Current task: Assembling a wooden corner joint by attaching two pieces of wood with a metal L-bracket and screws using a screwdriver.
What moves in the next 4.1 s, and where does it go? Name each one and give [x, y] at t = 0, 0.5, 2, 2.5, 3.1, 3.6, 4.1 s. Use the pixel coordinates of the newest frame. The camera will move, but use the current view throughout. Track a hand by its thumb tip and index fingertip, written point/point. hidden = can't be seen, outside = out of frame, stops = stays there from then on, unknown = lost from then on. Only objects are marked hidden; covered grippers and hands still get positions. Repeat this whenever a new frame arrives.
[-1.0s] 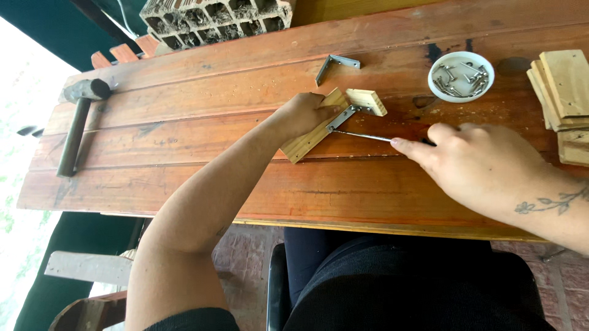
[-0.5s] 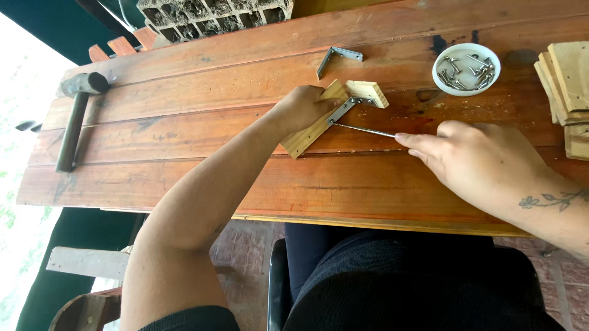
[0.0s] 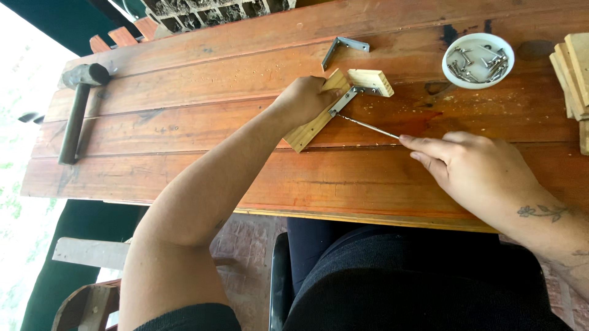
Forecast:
wooden corner joint with metal bracket: [335, 101] [336, 101] [335, 118] [330, 128] [261, 92] [243, 78] [236, 74]
screwdriver with black and green handle: [400, 138] [397, 147] [474, 157] [477, 150] [487, 146] [490, 142] [490, 142]
left hand: [341, 90]/[330, 105] [339, 91]/[322, 104] [303, 111]/[314, 112] [307, 111]/[309, 116] [252, 81]/[254, 84] [247, 92]/[226, 84] [227, 94]/[211, 85]
right hand: [419, 159]/[402, 140] [410, 162]/[400, 149] [493, 169]/[480, 146] [495, 164]/[484, 147] [506, 168]/[493, 141] [511, 168]/[497, 140] [510, 166]/[500, 140]

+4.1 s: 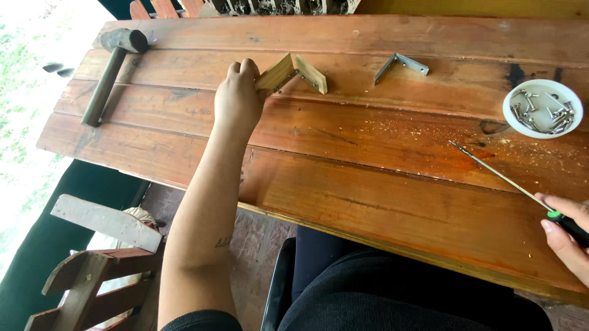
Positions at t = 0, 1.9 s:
wooden corner joint with metal bracket: [282, 74] [261, 69]
left hand: [266, 91]/[253, 79] [276, 123]/[276, 107]

